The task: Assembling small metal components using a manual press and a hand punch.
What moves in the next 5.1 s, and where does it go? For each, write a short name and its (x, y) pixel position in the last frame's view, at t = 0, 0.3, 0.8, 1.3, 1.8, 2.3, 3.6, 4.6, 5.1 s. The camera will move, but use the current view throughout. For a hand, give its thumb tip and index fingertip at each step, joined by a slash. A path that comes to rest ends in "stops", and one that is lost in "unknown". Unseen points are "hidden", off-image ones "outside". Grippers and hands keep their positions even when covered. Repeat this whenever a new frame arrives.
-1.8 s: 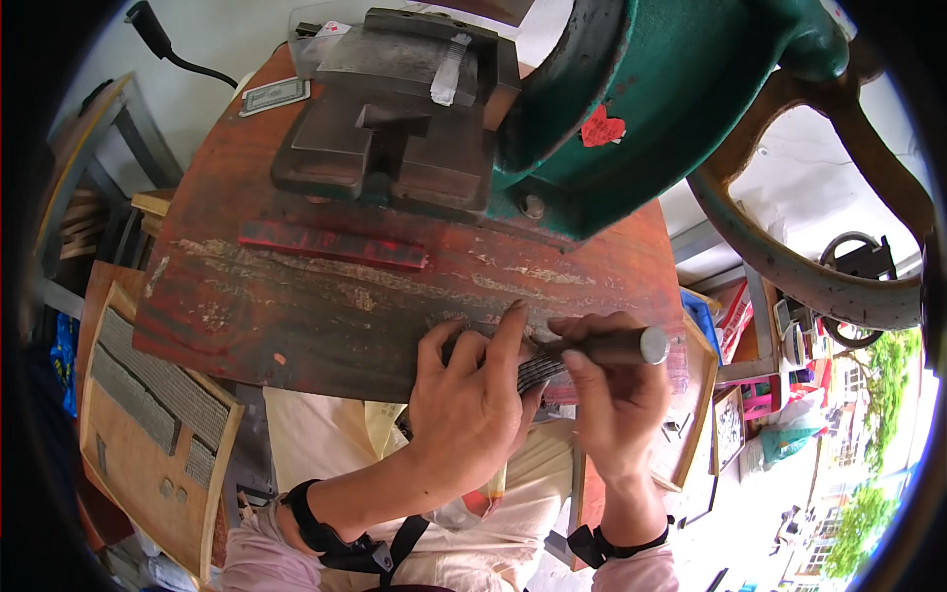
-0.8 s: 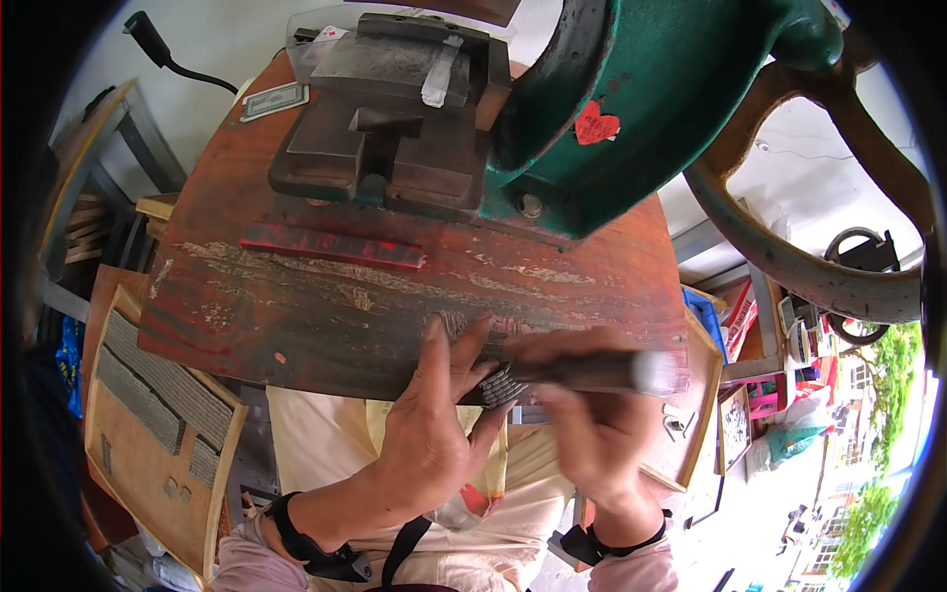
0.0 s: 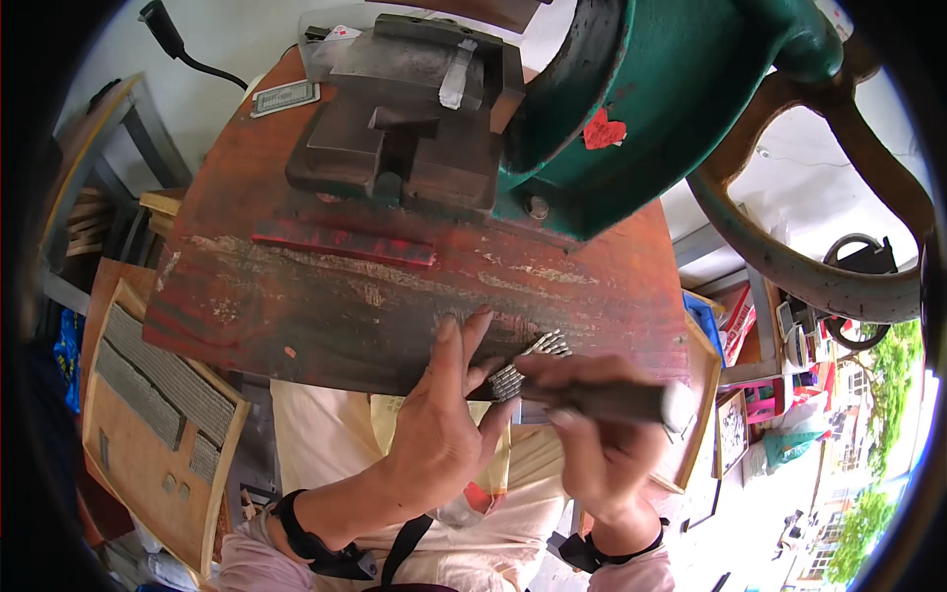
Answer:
cylindrical steel hand punch: (610, 400) (638, 398) (658, 427) (666, 435) stops
stack of ridged metal strips: (521, 367) (524, 368) (497, 409) (442, 446) (333, 433) (192, 449) (172, 439) (419, 111) (423, 57)
left hand: (507, 403)/(448, 313) (511, 403)/(481, 318) (486, 400)/(503, 374) (428, 429)/(452, 430) (322, 429)/(327, 413) (190, 451)/(187, 443) (175, 452)/(168, 422) (385, 141)/(336, 18) (352, 61)/outside
right hand: (526, 406)/(540, 374) (589, 404)/(605, 374) (646, 432)/(655, 425) (635, 439)/(645, 430) (629, 423)/(635, 417) (662, 406)/(664, 405) (730, 397)/(734, 384) (465, 160)/(533, 82) (479, 70)/(531, 35)

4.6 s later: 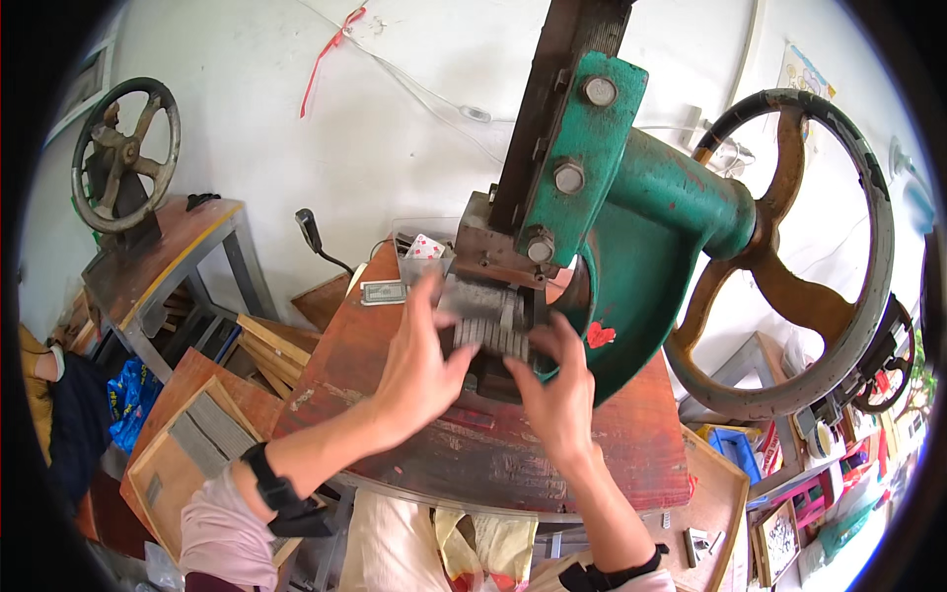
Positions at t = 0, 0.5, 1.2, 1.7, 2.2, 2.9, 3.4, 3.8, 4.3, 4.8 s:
stack of ridged metal strips: (490, 337) (489, 286) (507, 289) stops
long red and black bar: (462, 419) (462, 419) (468, 303) (487, 301) (492, 300) (485, 304) stops
short dark flat metal tool: hidden hidden (544, 327) (603, 457) (604, 464) (609, 468) (614, 467) (616, 465) (619, 462) (599, 476)
left hand: (470, 352)/(442, 276) (445, 288)/(422, 238) (438, 319)/(438, 290) (472, 303)/(462, 280) (473, 303)/(456, 278) (464, 274)/(442, 260) (463, 274)/(450, 255) (462, 273)/(455, 256) (437, 268)/(433, 261) (422, 435)/(425, 428)
right hand: (515, 365)/(553, 316) (524, 296)/(556, 264) (532, 346)/(565, 311) (598, 456)/(613, 437) (604, 457)/(607, 449) (610, 455)/(611, 450) (612, 456)/(612, 450) (612, 455)/(613, 449) (614, 453)/(614, 449) (587, 476)/(591, 461)

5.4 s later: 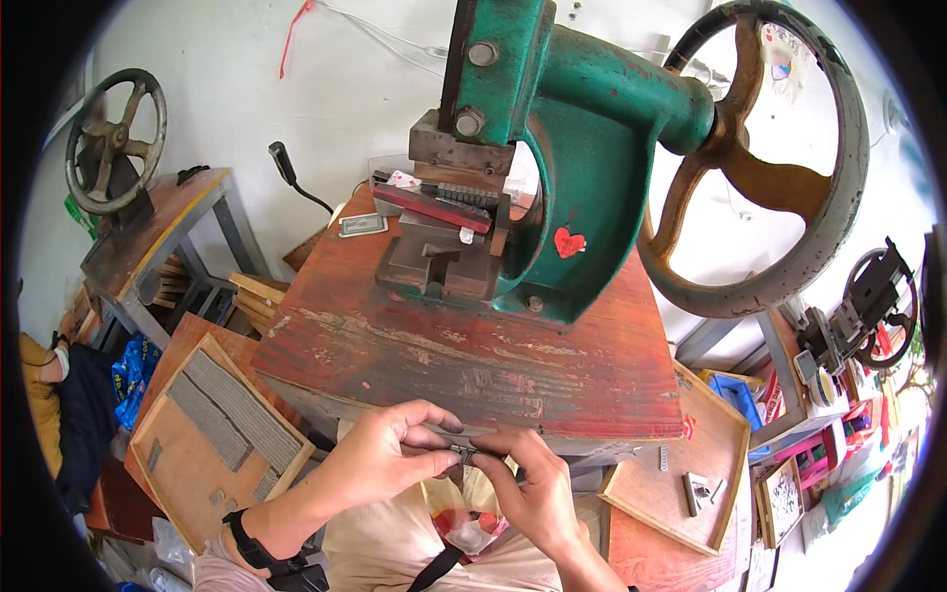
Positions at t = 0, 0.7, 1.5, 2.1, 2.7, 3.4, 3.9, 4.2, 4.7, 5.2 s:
single curved metal strip: (462, 448) (470, 455) (436, 454) (453, 470) (463, 493) (468, 483) (466, 473) (469, 455) (478, 440) (477, 434)
left hand: (451, 455)/(456, 432) (471, 475)/(471, 445) (426, 476)/(426, 450) (434, 489)/(442, 453) (445, 507)/(449, 484) (459, 494)/(450, 474) (457, 485)/(449, 463) (466, 460)/(451, 446) (479, 443)/(456, 430) (476, 447)/(470, 420)
right hand: (477, 460)/(481, 437) (483, 464)/(480, 453) (448, 492)/(455, 476) (465, 510)/(471, 487) (479, 523)/(489, 503) (487, 508)/(493, 494) (482, 497)/(496, 485) (480, 488)/(498, 458) (494, 469)/(513, 434) (494, 471)/(508, 437)

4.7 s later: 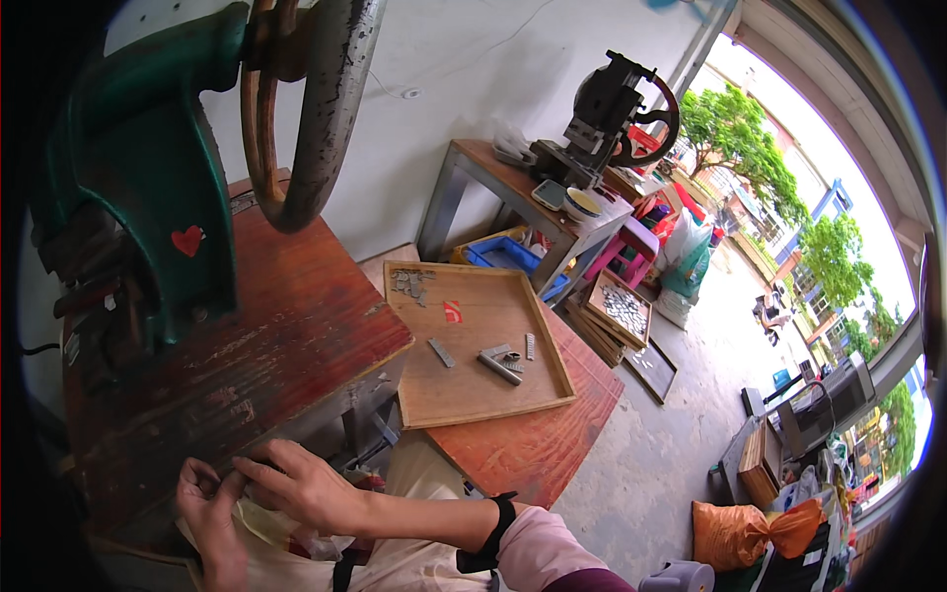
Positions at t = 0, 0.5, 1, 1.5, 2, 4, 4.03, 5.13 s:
single curved metal strip: (229, 477) (223, 473) (226, 477) (224, 475) (222, 472) (223, 476) (223, 476) (211, 472)
left hand: (237, 477)/(213, 479) (235, 484)/(213, 464) (246, 486)/(224, 463) (245, 483)/(224, 459) (243, 483)/(224, 458) (233, 483)/(218, 469) (234, 484)/(218, 469) (227, 478)/(210, 461)
right hand: (262, 492)/(242, 455) (261, 494)/(240, 461) (272, 502)/(244, 475) (271, 500)/(244, 473) (265, 498)/(240, 470) (256, 488)/(237, 463) (256, 488)/(237, 463) (251, 487)/(225, 454)

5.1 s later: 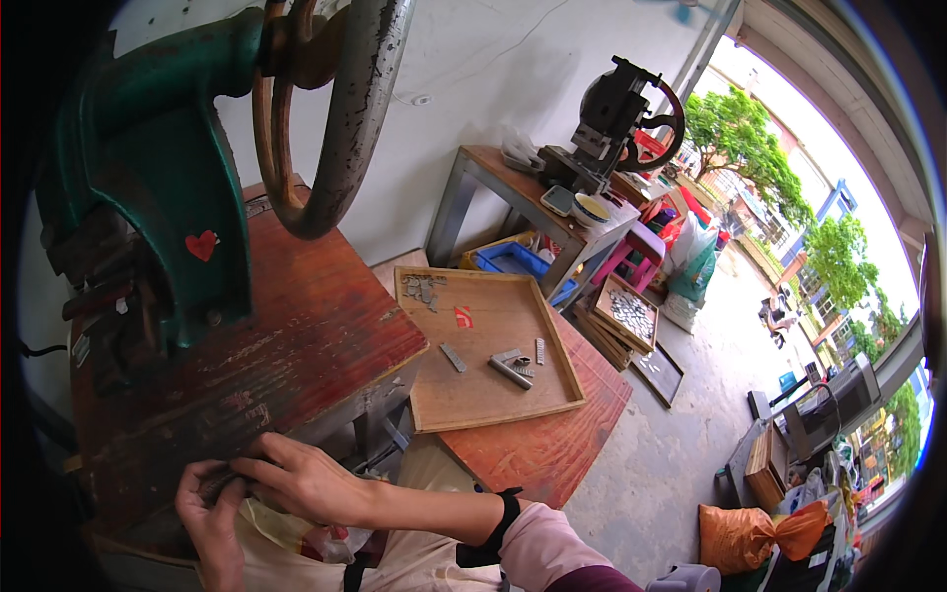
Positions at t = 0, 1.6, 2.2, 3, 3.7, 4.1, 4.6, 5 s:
long red and black bar: (98, 299) (86, 305) (101, 297) (96, 287) (102, 298) (104, 280) hidden hidden
single curved metal strip: (223, 475) (215, 395) (215, 383) stops
short dark flat metal tool: hidden hidden hidden hidden hidden hidden (642, 269) (392, 312)
left hand: (240, 481)/(224, 465) (98, 316)/(74, 298) (113, 302)/(93, 287) (110, 290)/(89, 284) (106, 307)/(88, 295) (93, 295)/(83, 283) stops
right hand: (265, 490)/(240, 457) (241, 381)/(239, 370) (237, 384)/(236, 373) (203, 354)/(198, 324) (142, 289)/(145, 254) (247, 362)/(239, 311) (669, 257)/(683, 253) (404, 302)/(422, 268)

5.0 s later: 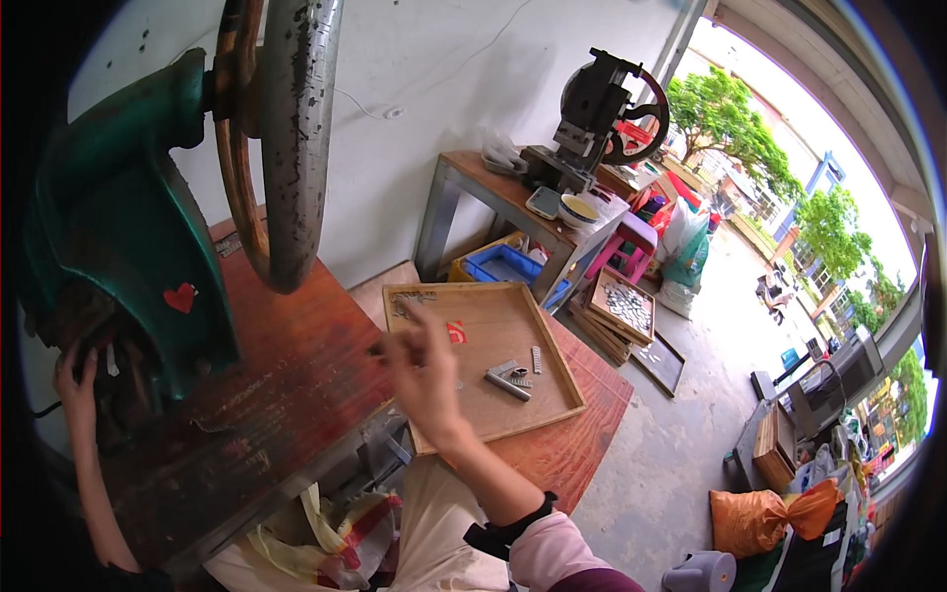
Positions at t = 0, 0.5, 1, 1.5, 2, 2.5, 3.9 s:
short dark flat metal tool: (380, 349) (282, 378) (311, 378) (295, 395) (284, 409) (266, 411) (405, 44)
left hand: (86, 353)/(76, 340) (84, 362)/(73, 349) (110, 355)/(95, 344) (112, 348)/(96, 337) (112, 348)/(94, 333) (106, 350)/(91, 338) (102, 353)/(64, 344)
right hand: (392, 338)/(407, 301) (279, 380)/(283, 352) (303, 378)/(302, 368) (284, 397)/(285, 383) (272, 417)/(271, 392) (260, 421)/(254, 398) (346, 34)/outside

